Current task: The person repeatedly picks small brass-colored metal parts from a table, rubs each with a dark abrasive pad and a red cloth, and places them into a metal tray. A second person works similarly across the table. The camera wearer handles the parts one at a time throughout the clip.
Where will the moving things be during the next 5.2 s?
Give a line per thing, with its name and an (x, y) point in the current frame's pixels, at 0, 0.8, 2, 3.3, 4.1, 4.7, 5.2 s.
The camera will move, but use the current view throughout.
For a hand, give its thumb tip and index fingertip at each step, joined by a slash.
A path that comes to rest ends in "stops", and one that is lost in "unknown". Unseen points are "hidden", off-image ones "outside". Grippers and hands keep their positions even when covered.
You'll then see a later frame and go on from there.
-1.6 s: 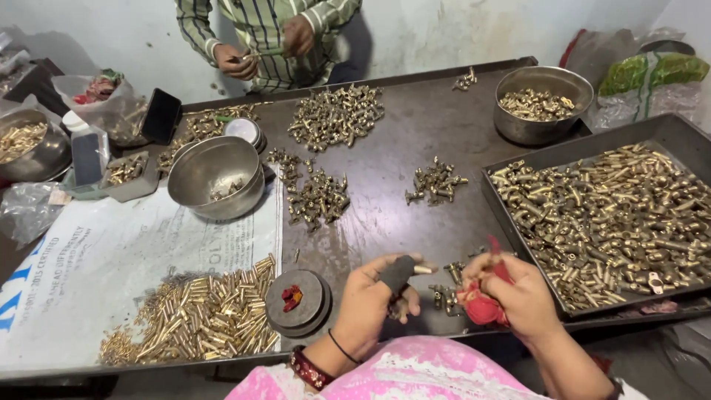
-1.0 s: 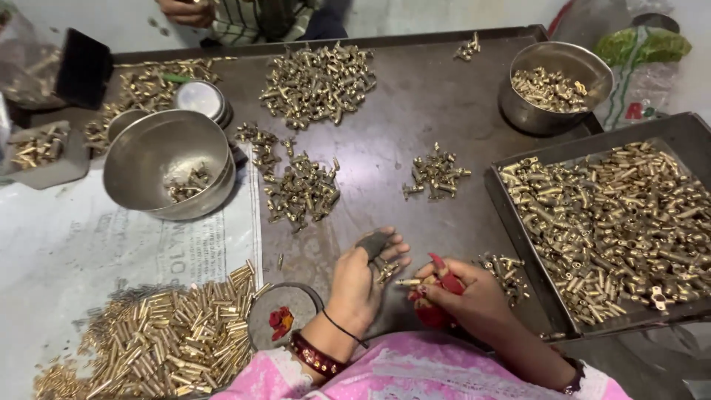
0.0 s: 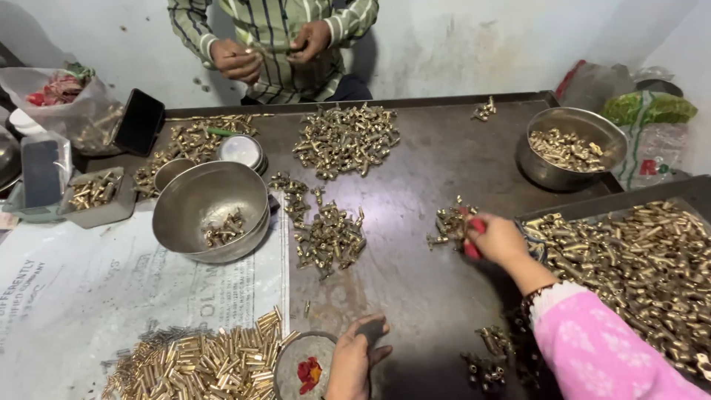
red cloth-wrapped tool: (474, 236) outside outside outside outside outside (505, 374)
dark abrasive pad: (372, 330) hidden (412, 327) (494, 357) (444, 396) (370, 311) (410, 304)
small brass fitting: hidden hidden (422, 323) outside hidden hidden hidden
brass pin: hidden hidden hidden hidden (446, 352) (407, 316) (417, 316)
left hand: (369, 331)/(380, 317) (483, 324)/(495, 313) (407, 333)/(408, 316) (503, 362)/(516, 332) (443, 385)/(451, 354) (364, 318)/(378, 299) (417, 306)/(414, 297)
right hand: (466, 240)/(469, 230) outside outside/(544, 399) outside outside/(451, 392) (497, 386)/(489, 385) (500, 360)/(495, 352)

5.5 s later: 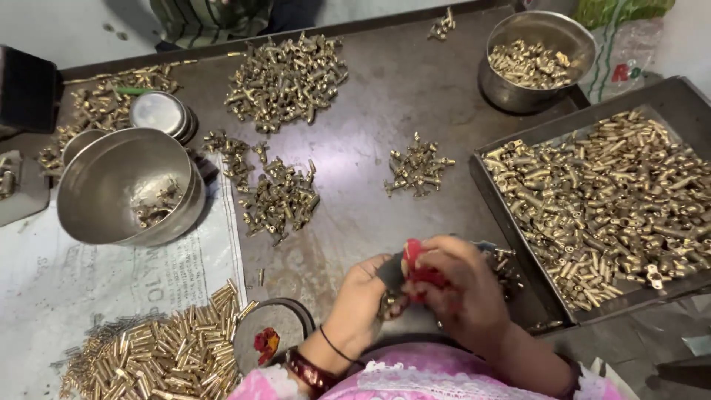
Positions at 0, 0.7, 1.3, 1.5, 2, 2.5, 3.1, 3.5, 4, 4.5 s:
red cloth-wrapped tool: (428, 280) (503, 306) (447, 331) (432, 315) (407, 239) (479, 188) outside (547, 386) (520, 360) (455, 308)
dark abrasive pad: (392, 271) (387, 312) (370, 281) (371, 280) (354, 253) (370, 259) (373, 253) (375, 249) (379, 263) (373, 285)
small brass fitting: (389, 304) (386, 304) (383, 303) (390, 296) (381, 235) hidden hidden hidden hidden hidden
small brass fitting: hidden hidden hidden hidden hidden hidden hidden (381, 238) (384, 251) (392, 271)
brass pin: (381, 273) (421, 313) (414, 316) (403, 296) hidden hidden hidden hidden hidden hidden
left hand: (400, 268)/(404, 274) (405, 304)/(405, 306) (377, 277)/(384, 263) (374, 274)/(378, 255) (357, 248)/(374, 241) (369, 261)/(384, 250) (447, 263)/(453, 254) (379, 254)/(384, 230) (376, 266)/(379, 245) (384, 279)/(389, 260)
right hand: (429, 284)/(431, 257) (505, 286)/(495, 286) (435, 317)/(426, 303) (418, 307)/(419, 297) (401, 245)/(401, 233) (473, 177)/(476, 167) (593, 390)/(580, 361) (553, 398)/(543, 360) (526, 365)/(515, 337) (443, 302)/(431, 291)

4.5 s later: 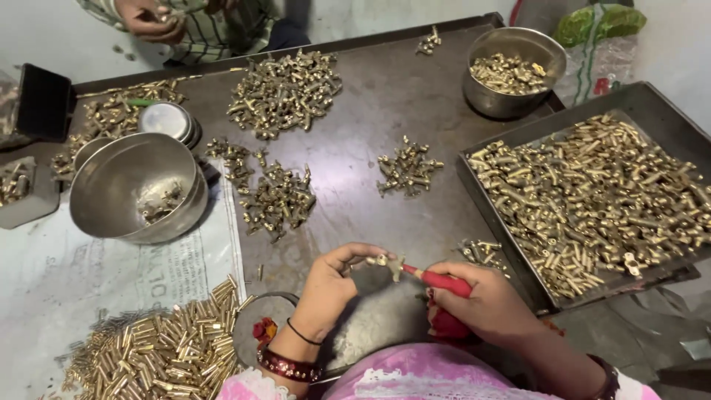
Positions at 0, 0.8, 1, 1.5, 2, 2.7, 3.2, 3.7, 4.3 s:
red cloth-wrapped tool: (447, 300) (418, 333) (438, 357) (430, 324) (422, 334) (476, 347) (466, 332) (445, 282) (478, 299)
dark abrasive pad: (370, 278) (394, 236) (419, 255) (391, 264) (382, 282) (374, 253) (393, 265) (415, 279) (418, 315)
small brass fitting: (388, 264) (393, 281) (411, 312) (407, 301) hidden hidden hidden hidden (401, 308)
brass pin: hidden hidden hidden hidden (378, 266) (392, 240) (412, 234) (421, 254) (441, 298)
left hand: (380, 272)/(385, 255) (403, 235)/(417, 211) (424, 257)/(441, 224) (400, 268)/(412, 232) (384, 293)/(395, 259) (368, 256)/(372, 237) (401, 237)/(413, 226) (418, 286)/(434, 274) (413, 310)/(425, 295)
right hand: (435, 294)/(424, 285) (393, 305)/(393, 299) (401, 293)/(398, 279) (416, 314)/(417, 301) (407, 308)/(401, 296) (467, 341)/(454, 337) (465, 351)/(451, 327) (449, 297)/(436, 260) (469, 295)/(453, 286)

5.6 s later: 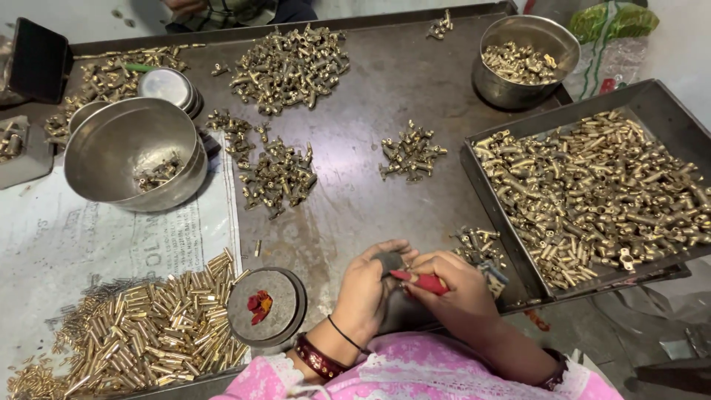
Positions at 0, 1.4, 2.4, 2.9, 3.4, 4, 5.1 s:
red cloth-wrapped tool: (429, 284) (542, 278) (516, 319) (505, 337) (460, 295) (430, 267) (446, 334)
dark abrasive pad: (388, 263) (431, 259) (415, 232) (388, 257) (398, 267) (369, 236) (469, 237)
small brass fitting: hidden hidden hidden (384, 249) (411, 254) (388, 226) hidden
left hand: (391, 257)/(402, 242) (423, 262)/(435, 251) (419, 236)/(413, 232) (381, 263)/(380, 245) (400, 266)/(410, 246) (371, 230)/(380, 213) (452, 244)/(476, 199)
right hand: (409, 286)/(415, 274) (553, 250)/(541, 250) unknown

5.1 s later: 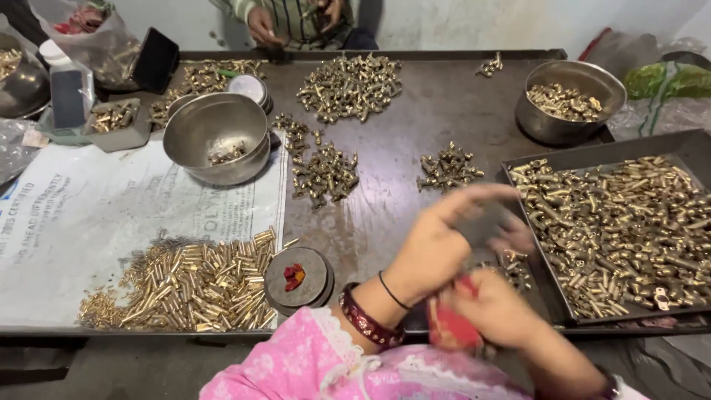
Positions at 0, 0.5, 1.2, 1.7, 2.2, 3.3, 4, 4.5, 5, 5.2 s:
red cloth-wrapped tool: (453, 319) (441, 296) (466, 302) (524, 350) (538, 388) (528, 304) (557, 298) (520, 278) (527, 304) (549, 301)
dark abrasive pad: (482, 224) (439, 217) (348, 226) (404, 254) hidden (482, 295) (487, 278) (481, 266) (486, 273) (440, 246)
small brass fitting: hidden (442, 255) (365, 227) (391, 252) hidden (461, 313) hidden hidden hidden (418, 240)
left hand: (466, 229)/(492, 192) (438, 228)/(452, 196) (346, 234)/(362, 201) (399, 261)/(413, 244) (429, 272)/(439, 265) (485, 298)/(500, 293) (489, 278)/(497, 272) (480, 269)/(494, 264) (491, 271)/(495, 267) (442, 249)/(451, 242)
right hand: (439, 321)/(438, 331) (443, 278)/(453, 279) (442, 298)/(432, 305) (517, 327)/(505, 323) (529, 373)/(520, 363) (518, 311)/(525, 283) (562, 286)/(553, 272) (507, 284)/(516, 252) (521, 282)/(522, 286) (555, 280)/(548, 276)

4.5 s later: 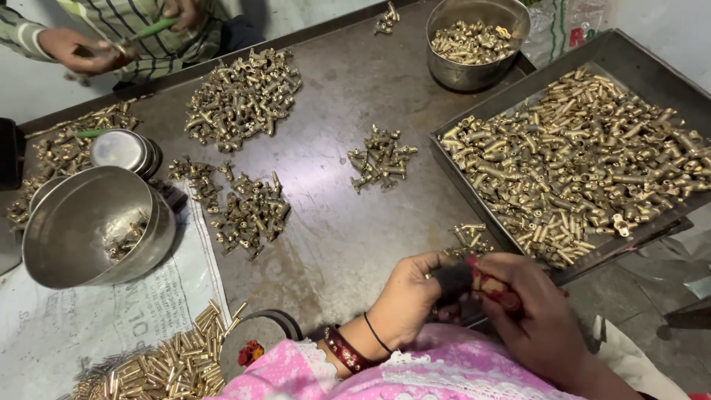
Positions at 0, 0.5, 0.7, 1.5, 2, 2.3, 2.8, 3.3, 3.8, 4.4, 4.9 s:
red cloth-wrapped tool: (497, 290) (511, 296) (531, 283) (460, 315) (462, 323) (488, 300) (483, 285) (484, 285) (496, 321) (503, 358) (515, 363)
dark abrasive pad: (453, 279) (460, 288) (404, 269) (413, 299) (412, 237) (432, 266) (427, 294) (438, 296) (389, 226) (407, 215) (412, 251)
small brass fitting: hidden hidden (379, 270) hidden hidden hidden (424, 274) (442, 277) (392, 219) hidden hidden
left hand: (453, 283)/(465, 272) (465, 284)/(468, 277) (407, 272)/(414, 260) (417, 293)/(434, 268) (418, 247)/(432, 221) (434, 283)/(460, 262) (416, 303)/(427, 266) (427, 303)/(446, 270) (392, 231)/(393, 218) (411, 217)/(408, 206) (422, 299)/(432, 276)
right hand: (485, 297)/(483, 263) (498, 274)/(500, 277) (530, 259)/(522, 256) (443, 301)/(430, 285) (449, 305)/(441, 294) (489, 271)/(476, 266) (467, 281)/(463, 264) (462, 297)/(463, 269) (479, 333)/(474, 310) (491, 337)/(480, 324) (509, 373)/(502, 334)

